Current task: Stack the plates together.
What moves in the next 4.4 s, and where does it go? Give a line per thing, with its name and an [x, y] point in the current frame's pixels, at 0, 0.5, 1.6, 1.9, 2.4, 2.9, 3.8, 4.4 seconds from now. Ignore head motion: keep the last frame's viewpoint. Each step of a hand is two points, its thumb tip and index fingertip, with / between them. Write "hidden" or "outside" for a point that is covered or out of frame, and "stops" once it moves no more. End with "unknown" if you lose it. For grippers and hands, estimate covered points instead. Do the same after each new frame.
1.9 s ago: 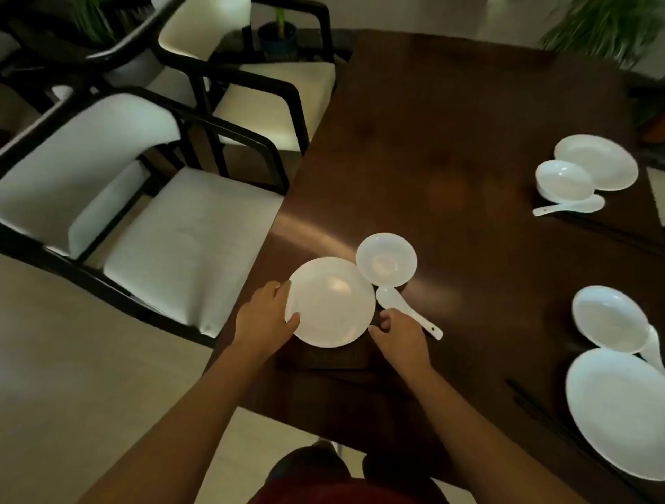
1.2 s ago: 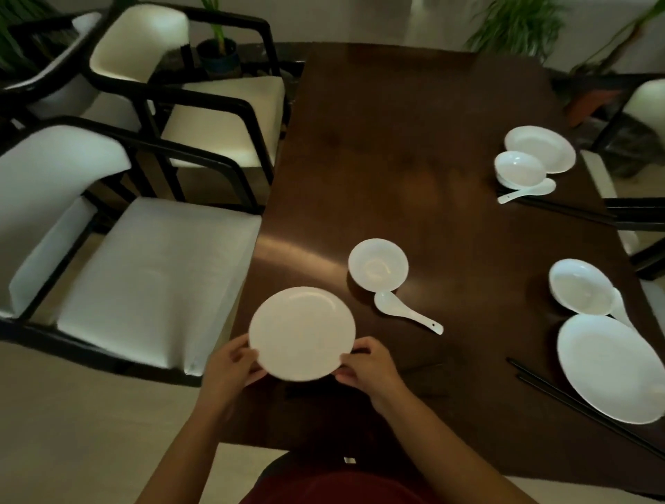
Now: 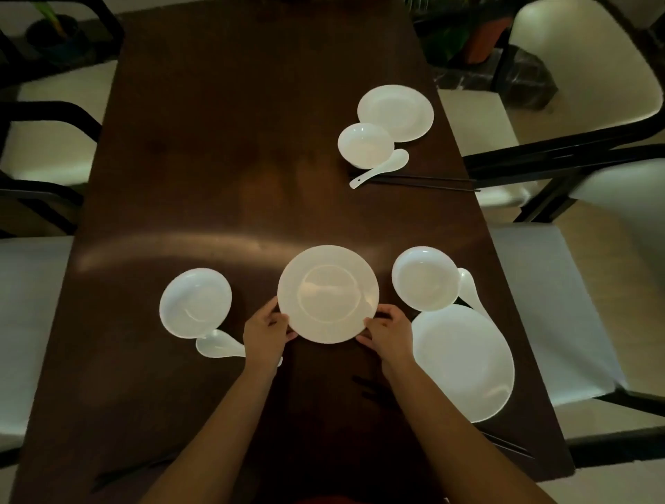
white plate: [462, 362] [462, 362] [505, 377] [377, 300] [319, 298] [324, 300] hidden hidden
left hand: [286, 315]/[284, 294] [320, 354]/[303, 316] [344, 359]/[347, 319] [317, 314]/[323, 309] [277, 334]/[287, 334] [281, 328]/[278, 331] [375, 91]/[369, 84] [356, 112]/[358, 110]
right hand: [365, 318]/[371, 308] [431, 347]/[423, 337] [562, 382]/[562, 360] [438, 299]/[430, 278] [362, 271]/[353, 262] [359, 269]/[347, 257] [427, 101]/[427, 84] [428, 122]/[424, 119]

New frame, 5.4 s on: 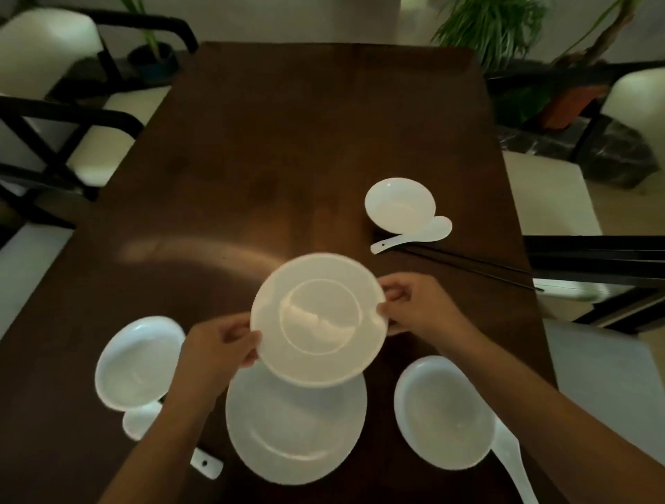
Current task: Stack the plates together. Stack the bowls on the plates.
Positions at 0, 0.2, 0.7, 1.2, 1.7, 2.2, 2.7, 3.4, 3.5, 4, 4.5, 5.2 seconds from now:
white plate: [319, 319] [301, 364] [300, 388] stops
small white bowl: [400, 206] [400, 206] [400, 206] [400, 206] [400, 206] [402, 206] [399, 196] [297, 404] [298, 406] [300, 401] [299, 402] [302, 407]
small white bowl: [444, 413] [444, 413] [444, 413] [444, 413] [444, 413] [444, 413] [444, 413] [444, 413] [444, 413] [444, 409] [446, 400] [304, 396]
left hand: [256, 336]/[259, 318] [239, 388]/[240, 368] [235, 416]/[232, 414] [243, 437]/[238, 431] [307, 308]/[303, 262] [381, 198]/[369, 182] [363, 196]/[371, 181] [248, 402]/[252, 375] [249, 406]/[254, 378] [249, 411]/[257, 384] [250, 410]/[256, 379] [252, 414]/[256, 389]
right hand: [373, 312]/[362, 292] [355, 345]/[350, 330] [344, 352]/[352, 342] [342, 360]/[338, 343] [390, 286]/[389, 265] [425, 197]/[431, 184] [434, 189]/[428, 181] [337, 382]/[336, 359] [339, 384]/[336, 362] [469, 438]/[490, 429] [473, 450]/[479, 430] [343, 403]/[336, 368]

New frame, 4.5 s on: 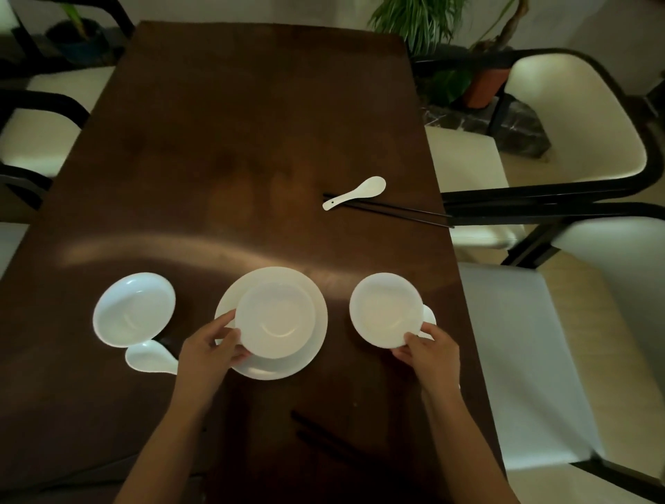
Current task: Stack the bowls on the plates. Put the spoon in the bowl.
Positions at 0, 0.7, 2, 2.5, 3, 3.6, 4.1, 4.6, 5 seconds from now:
small white bowl: [387, 310] [280, 315] [276, 321] [276, 321] [276, 321] hidden hidden hidden hidden
small white bowl: [134, 310] [134, 310] [136, 313] [173, 288] [275, 312] [270, 316] stops
white ceramic spoon: [159, 360] [159, 360] [159, 360] [159, 360] [159, 360] [159, 360] [159, 360] [159, 368] [189, 346]
left hand: [237, 330]/[239, 307] [239, 331]/[240, 315] [115, 329]/[91, 298] [151, 306]/[152, 288] [242, 317]/[243, 300] [232, 318]/[235, 316] [123, 354]/[115, 342] [129, 363]/[133, 357] [180, 365]/[184, 347]
right hand: [404, 335]/[409, 324] [309, 313]/[302, 291] [304, 313]/[305, 281] [308, 308]/[304, 282] [313, 298]/[307, 295] [311, 306]/[306, 292] [224, 400]/[227, 383] [179, 381]/[180, 371] [199, 391]/[208, 367]

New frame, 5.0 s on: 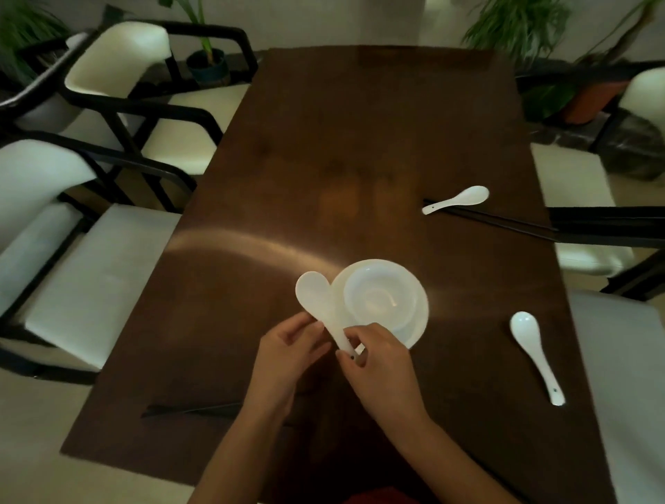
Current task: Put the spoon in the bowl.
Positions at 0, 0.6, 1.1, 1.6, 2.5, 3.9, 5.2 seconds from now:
white ceramic spoon: [326, 310] [485, 360] [477, 350] [505, 331] [497, 295] [423, 202] hidden
white ceramic spoon: [535, 351] [537, 349] [527, 334] [480, 323] [467, 293] [406, 219] hidden
white ceramic spoon: [459, 200] [459, 200] [459, 200] [459, 200] [459, 200] [427, 207] [355, 292]
left hand: [321, 323]/[323, 309] [456, 355]/[462, 346] [452, 345]/[453, 336] [475, 321]/[478, 312] [466, 294]/[473, 294] [400, 229]/[412, 233] [321, 284]/[328, 278]
right hand: [331, 349]/[336, 331] [555, 375]/[566, 363] [527, 365]/[527, 370] [491, 357]/[500, 365] [489, 257]/[488, 248] [439, 180]/[439, 173] [388, 292]/[385, 286]

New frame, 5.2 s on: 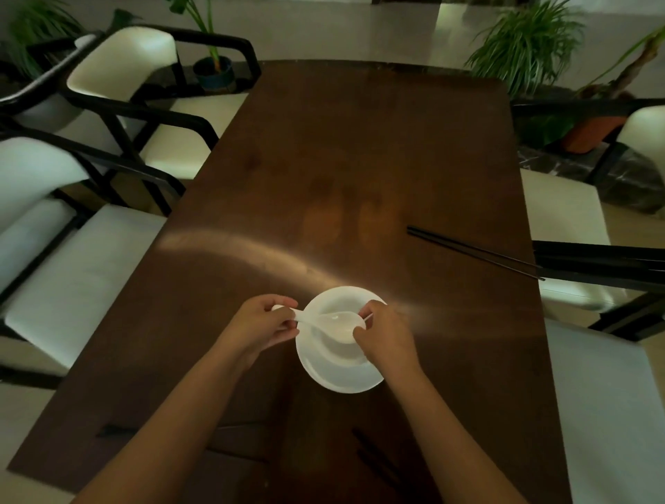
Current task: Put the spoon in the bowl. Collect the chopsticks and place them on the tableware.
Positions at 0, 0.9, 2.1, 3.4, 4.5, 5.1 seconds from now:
pair of black chopsticks: [187, 439] [187, 439] [250, 421] [391, 443] [528, 436] [531, 392]
pair of black chopsticks: [379, 462] [379, 462] [379, 462] outside [521, 422] [524, 382]
left hand: [291, 313]/[298, 307] [251, 378]/[247, 341] [252, 423]/[259, 435] [397, 413]/[409, 426] [415, 386]/[456, 430] [447, 402]/[480, 435]
right hand: [360, 325]/[358, 318] [310, 397]/[314, 370] [380, 470]/[403, 433] outside [537, 354]/[523, 378] [530, 345]/[514, 358]

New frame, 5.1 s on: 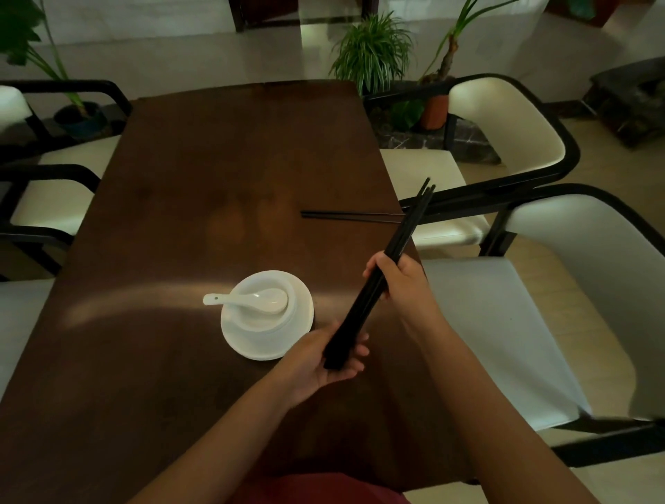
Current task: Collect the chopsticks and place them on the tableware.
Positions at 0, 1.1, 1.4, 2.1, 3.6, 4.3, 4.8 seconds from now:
pair of black chopsticks: [375, 280] [330, 247] [325, 250] [331, 229] [396, 173] [374, 217] [337, 270]
pair of black chopsticks: [378, 280] [337, 236] [332, 239] [337, 218] [399, 166] [373, 215] [335, 269]
pair of black chopsticks: [353, 216] [347, 225] [349, 224] [400, 257] [399, 184] [382, 222] [347, 272]
left hand: [339, 319]/[367, 332] [332, 260]/[340, 265] [326, 262]/[335, 266] [330, 240]/[342, 246] [311, 257]/[357, 256] [325, 269]/[359, 272] [305, 316]/[329, 325]
right hand: [375, 254]/[366, 265] [399, 209]/[402, 215] [401, 206]/[404, 214] [400, 153]/[416, 158] [371, 144]/[371, 170] [371, 164]/[350, 191] [348, 225]/[344, 232]

